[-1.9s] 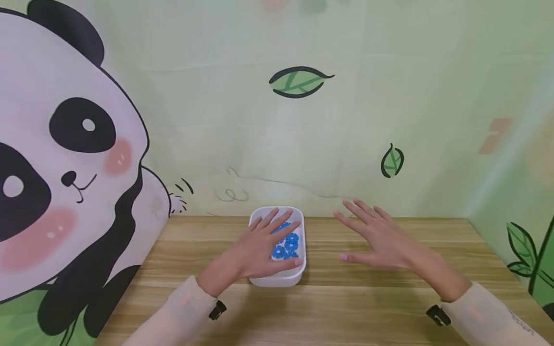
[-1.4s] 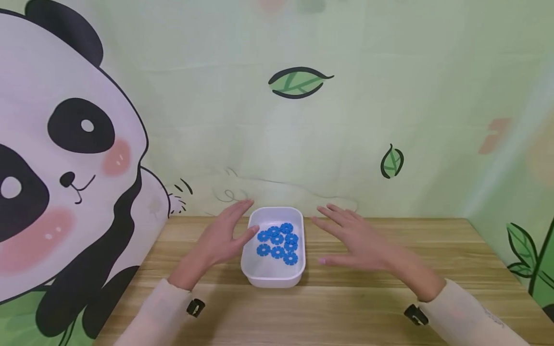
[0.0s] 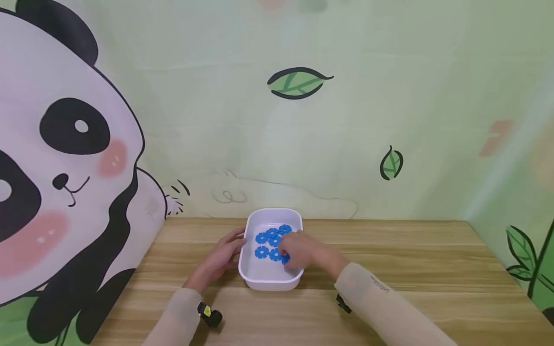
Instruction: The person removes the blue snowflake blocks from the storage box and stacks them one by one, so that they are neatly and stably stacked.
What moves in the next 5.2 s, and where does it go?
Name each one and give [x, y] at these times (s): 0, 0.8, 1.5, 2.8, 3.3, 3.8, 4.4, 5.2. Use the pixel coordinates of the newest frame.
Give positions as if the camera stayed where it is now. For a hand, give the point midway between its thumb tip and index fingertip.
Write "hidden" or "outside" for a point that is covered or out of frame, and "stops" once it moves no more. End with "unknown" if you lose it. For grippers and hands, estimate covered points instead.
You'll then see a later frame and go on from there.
blue snowflake block: [287, 259] [286, 262] [286, 262] [290, 243] [310, 235] [324, 236] [333, 251] [333, 251]
right hand: [279, 256] [282, 255] [280, 256] [277, 243] [300, 231] [314, 232] [323, 245] [321, 246]

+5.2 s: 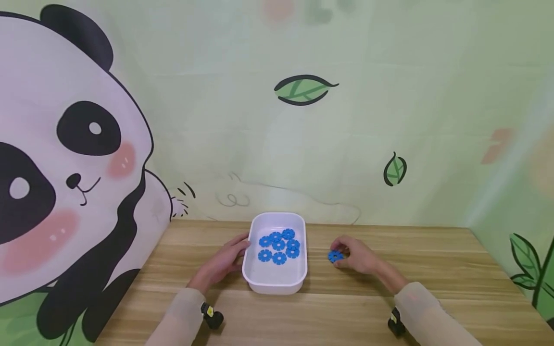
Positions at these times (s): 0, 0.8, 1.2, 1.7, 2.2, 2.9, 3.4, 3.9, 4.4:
right hand: [324, 250] [325, 250] [319, 241] [278, 238] [271, 247] [272, 251] stops

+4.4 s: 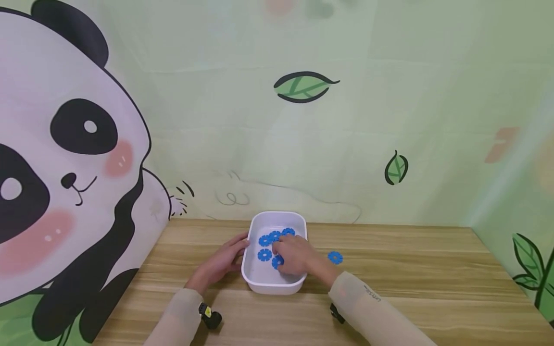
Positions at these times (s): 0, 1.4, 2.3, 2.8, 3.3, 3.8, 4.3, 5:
blue snowflake block: [278, 261] [278, 262] [292, 240] [321, 241] [333, 251] [335, 253] stops
right hand: [273, 254] [272, 254] [285, 235] [313, 235] [324, 243] [326, 246] stops

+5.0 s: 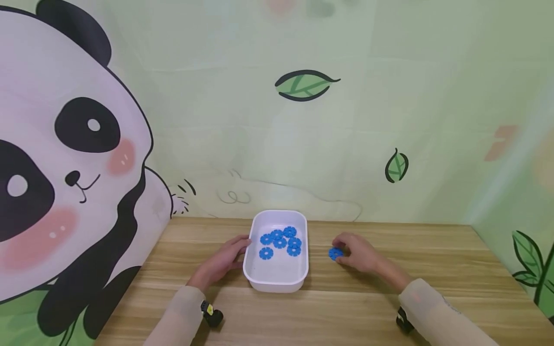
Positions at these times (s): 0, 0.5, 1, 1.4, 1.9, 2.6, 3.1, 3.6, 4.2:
right hand: [326, 246] [308, 233] [271, 238] [264, 247] [259, 248] stops

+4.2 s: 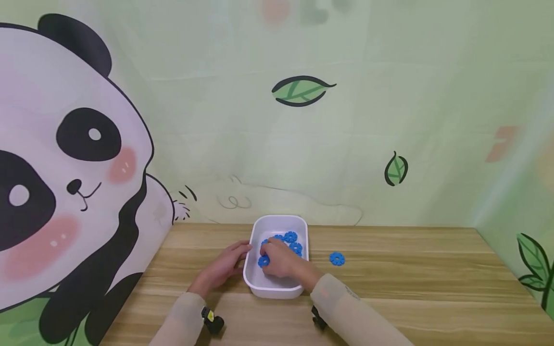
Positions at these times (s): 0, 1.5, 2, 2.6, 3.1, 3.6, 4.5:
blue snowflake block: [264, 260] [326, 243] [337, 255] [337, 257] [337, 257] [337, 258] hidden
right hand: [260, 255] [317, 238] [327, 249] [328, 251] [328, 251] [321, 241] [284, 248]

